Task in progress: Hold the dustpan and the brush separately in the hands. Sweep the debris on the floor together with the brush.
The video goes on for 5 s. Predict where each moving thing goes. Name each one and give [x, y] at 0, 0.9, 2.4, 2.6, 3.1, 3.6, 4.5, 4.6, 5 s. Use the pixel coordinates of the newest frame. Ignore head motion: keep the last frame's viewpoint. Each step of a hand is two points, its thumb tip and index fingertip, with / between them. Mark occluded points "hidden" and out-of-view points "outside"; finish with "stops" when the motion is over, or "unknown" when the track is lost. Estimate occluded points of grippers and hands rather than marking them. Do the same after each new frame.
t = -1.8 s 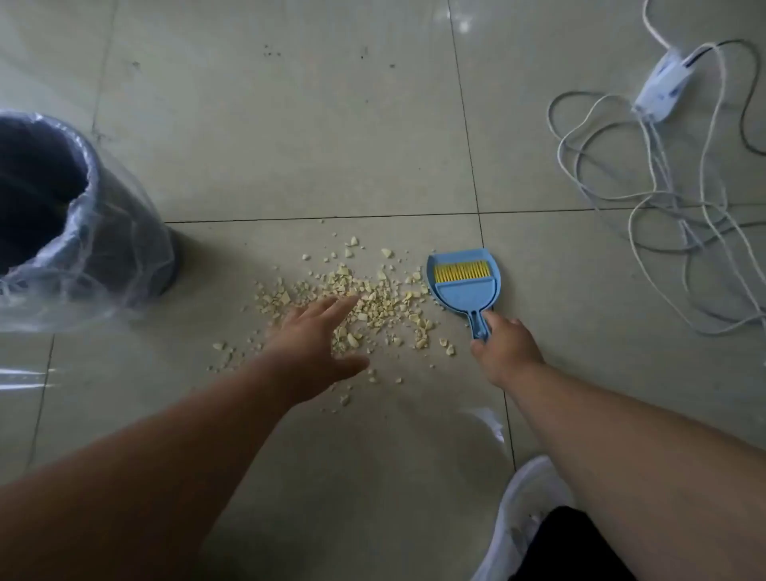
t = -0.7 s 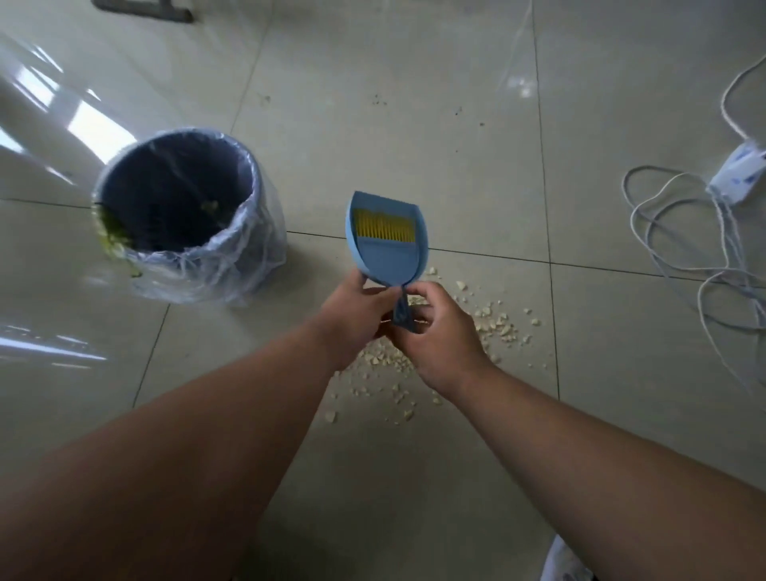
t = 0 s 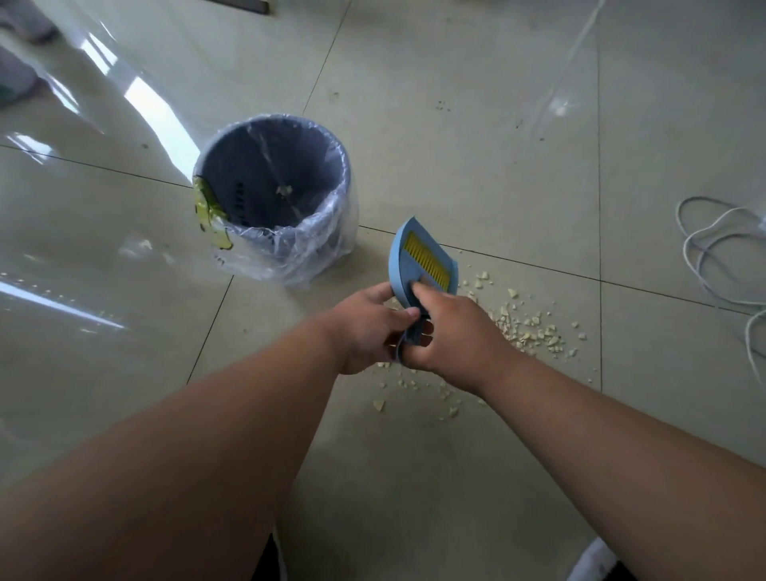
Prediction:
small blue dustpan: [420, 266] [427, 256] [370, 293] [326, 299] [268, 336] [272, 347] [290, 344] [292, 350] [308, 365]
blue hand brush with yellow bristles: [425, 270] [432, 260] [420, 302] [420, 322] [352, 348] [347, 355] [377, 361] [368, 378] [412, 375]
left hand: [415, 317]/[426, 291] [423, 310]/[435, 284] [356, 328]/[365, 319] [300, 328]/[313, 325] [234, 366]/[235, 360] [237, 366]/[240, 362] [256, 354]/[256, 357] [258, 358]/[255, 361] [271, 374]/[271, 376]
right hand: [400, 345]/[412, 312] [415, 338]/[429, 320] [446, 321]/[427, 307] [446, 329]/[437, 330] [373, 350]/[374, 358] [365, 349]/[368, 358] [399, 355]/[402, 361] [387, 370]/[391, 377] [433, 366]/[437, 374]

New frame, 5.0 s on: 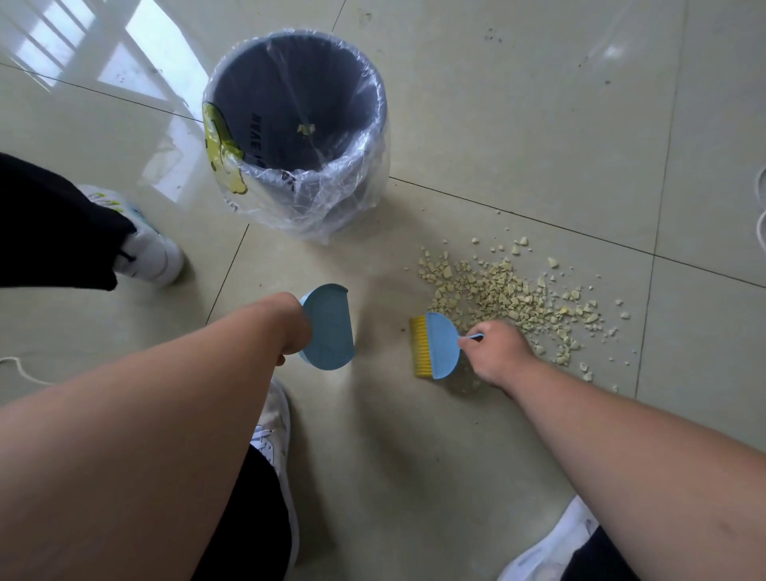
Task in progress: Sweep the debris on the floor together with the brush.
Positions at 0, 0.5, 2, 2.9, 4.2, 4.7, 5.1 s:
small blue dustpan: [327, 327] [338, 315] [358, 280] [385, 280] [381, 295] [368, 310] [391, 316]
blue hand brush with yellow bristles: [437, 345] [443, 325] [421, 238] [499, 270] [500, 287] [440, 324] [500, 320]
pale yellow crumb debris: [503, 300] [512, 295] [462, 301] [488, 307] [496, 323] [532, 303] [537, 293]
left hand: [287, 335]/[287, 336] [298, 325]/[300, 329] [328, 287]/[327, 269] [363, 283]/[354, 265] [362, 294]/[351, 273] [350, 311]/[341, 288] [374, 317]/[365, 293]
right hand: [461, 337]/[464, 347] [466, 321]/[469, 330] [443, 237]/[443, 243] [526, 279]/[530, 287] [531, 289]/[529, 298] [466, 321]/[468, 329] [530, 316]/[533, 322]

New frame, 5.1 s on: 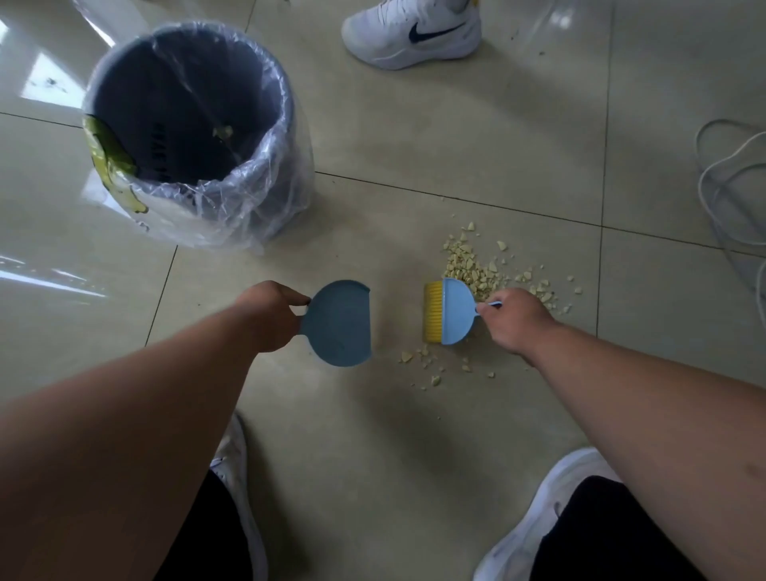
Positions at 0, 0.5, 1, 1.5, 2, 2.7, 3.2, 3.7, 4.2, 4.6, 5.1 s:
small blue dustpan: [337, 322] [336, 329] [342, 344] [367, 340] [368, 361] [405, 357] [414, 346] [416, 344] [414, 346] [411, 343] [399, 345]
blue hand brush with yellow bristles: [451, 311] [403, 334] [424, 354] [462, 333] [439, 381] [507, 364] [511, 348] [590, 326] [609, 355] [547, 335] [606, 360]
pale yellow crumb debris: [481, 281] [484, 291] [481, 294] [484, 286] [486, 294] [487, 290] [485, 288] [486, 293] stops
left hand: [317, 326]/[308, 301] [300, 323]/[304, 305] [313, 336]/[314, 319] [338, 332]/[339, 319] [328, 353]/[325, 359] [359, 355]/[358, 364] [372, 349]/[372, 356] [377, 348]/[372, 358] [376, 348]/[369, 360] [371, 346]/[364, 359] [359, 346]/[355, 361]
right hand: [480, 305]/[484, 311] [430, 327]/[431, 334] [451, 342]/[456, 350] [491, 323]/[493, 333] [463, 365]/[469, 370] [532, 342]/[537, 347] [535, 330]/[535, 335] [627, 330]/[630, 335] [637, 360]/[645, 362] [575, 335]/[581, 339] [632, 359]/[636, 358]

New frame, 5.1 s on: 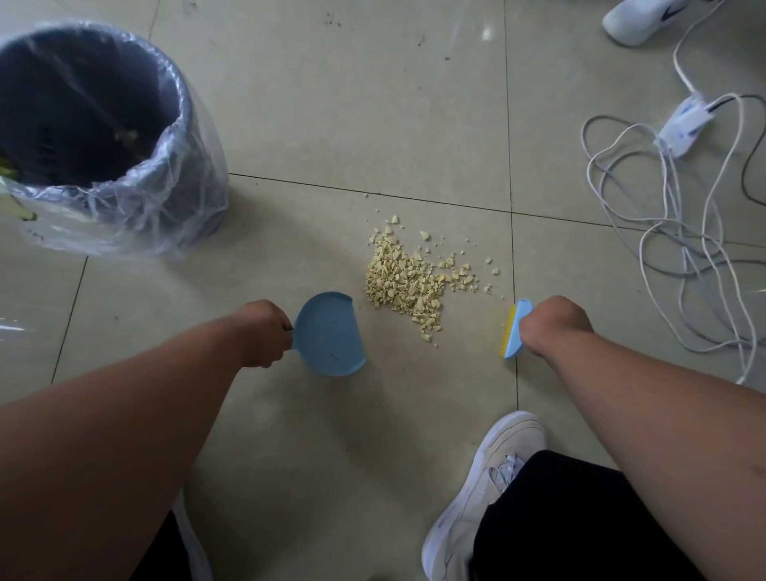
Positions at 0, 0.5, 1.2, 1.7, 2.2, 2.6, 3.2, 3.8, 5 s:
small blue dustpan: [328, 334] [320, 337] [324, 300] [328, 294] [323, 291] [317, 286] [312, 287] [299, 268] [294, 271]
blue hand brush with yellow bristles: [516, 328] [442, 326] [520, 292] [501, 275] [473, 253] [509, 255] [435, 253] [451, 227] [379, 184]
left hand: [288, 340]/[284, 355] [273, 350]/[270, 363] [283, 309]/[280, 324] [294, 305]/[288, 317] [285, 303]/[283, 316] [278, 300]/[271, 316] [273, 300]/[269, 315] [273, 272]/[266, 246] [267, 274]/[262, 249]
right hand: [536, 324]/[539, 323] [465, 319]/[467, 319] [540, 285]/[537, 295] [513, 264]/[513, 284] [485, 254]/[483, 266] [522, 259]/[519, 272] [447, 259]/[443, 260] [461, 233]/[458, 243] [390, 184]/[388, 192]

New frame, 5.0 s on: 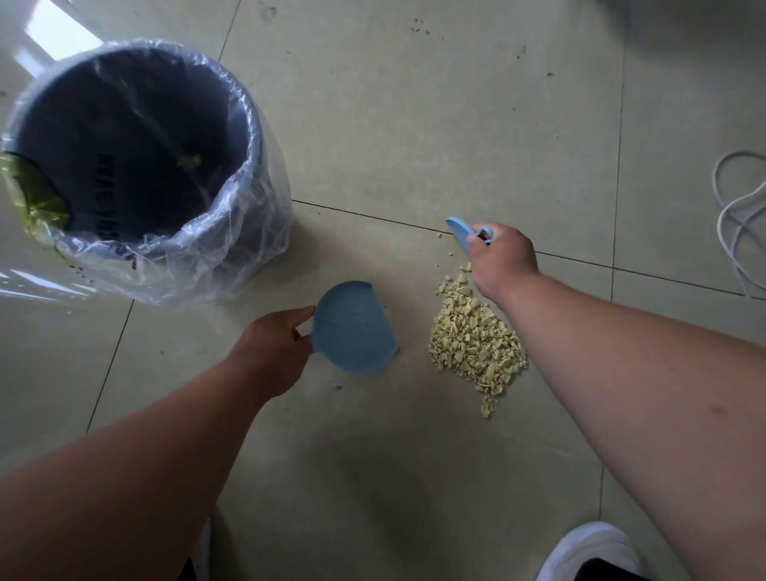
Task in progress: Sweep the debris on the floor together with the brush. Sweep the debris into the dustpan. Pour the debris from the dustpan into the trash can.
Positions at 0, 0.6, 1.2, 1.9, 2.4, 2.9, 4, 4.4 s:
small blue dustpan: [353, 327] [356, 338] [368, 338] [381, 348] [396, 355] [404, 358] [332, 212] outside
blue hand brush with yellow bristles: [461, 232] [445, 303] [475, 292] [447, 296] [533, 337] [440, 341] [492, 173] [155, 47]
pale yellow crumb debris: [475, 341] [472, 349] [467, 346] [447, 358] [472, 359] [429, 361] [381, 206] [150, 123]
left hand: [322, 330]/[320, 297] [325, 342]/[320, 307] [339, 340]/[340, 310] [357, 342]/[356, 315] [372, 351]/[367, 321] [380, 356]/[382, 329] [232, 229]/[270, 176] outside
right hand: [476, 234]/[471, 241] [464, 304]/[456, 298] [490, 302]/[482, 297] [467, 311]/[462, 296] [540, 350]/[536, 357] [455, 357]/[450, 350] [568, 90]/[545, 157] outside/[192, 33]

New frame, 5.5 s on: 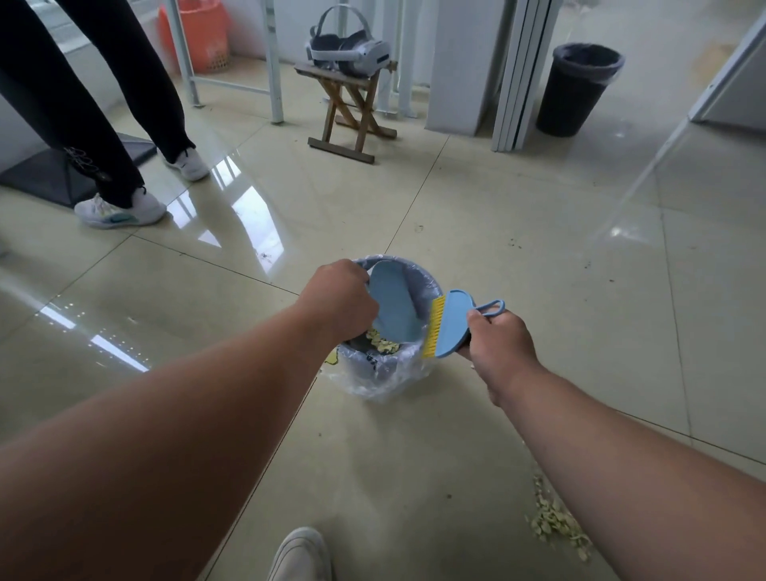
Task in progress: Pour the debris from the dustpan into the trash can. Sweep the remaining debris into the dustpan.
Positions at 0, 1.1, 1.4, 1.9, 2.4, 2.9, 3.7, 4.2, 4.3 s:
small blue dustpan: [391, 302] [458, 408] [446, 412] [452, 403] [469, 428] [474, 440] [477, 480] [496, 486] [499, 488]
blue hand brush with yellow bristles: [450, 323] [542, 416] [487, 380] [507, 379] [573, 452] [602, 415] [559, 496] [646, 515] [640, 520]
pale yellow crumb debris: [383, 343] [386, 327] [386, 327] [386, 327] [386, 327] [573, 513] [561, 526] [571, 523] [571, 523]
left hand: [353, 302]/[364, 304] [428, 414]/[434, 391] [421, 414]/[420, 396] [425, 405]/[427, 389] [447, 426]/[447, 412] [458, 434]/[454, 421] [458, 463]/[455, 445] [474, 470]/[474, 455] [477, 471]/[477, 457]
right hand: [470, 313]/[460, 324] [558, 414]/[551, 419] [502, 376]/[495, 384] [523, 379]/[516, 383] [592, 465]/[588, 467] [623, 428]/[612, 424] [590, 523]/[565, 505] [667, 540]/[656, 531] [656, 547]/[650, 543]

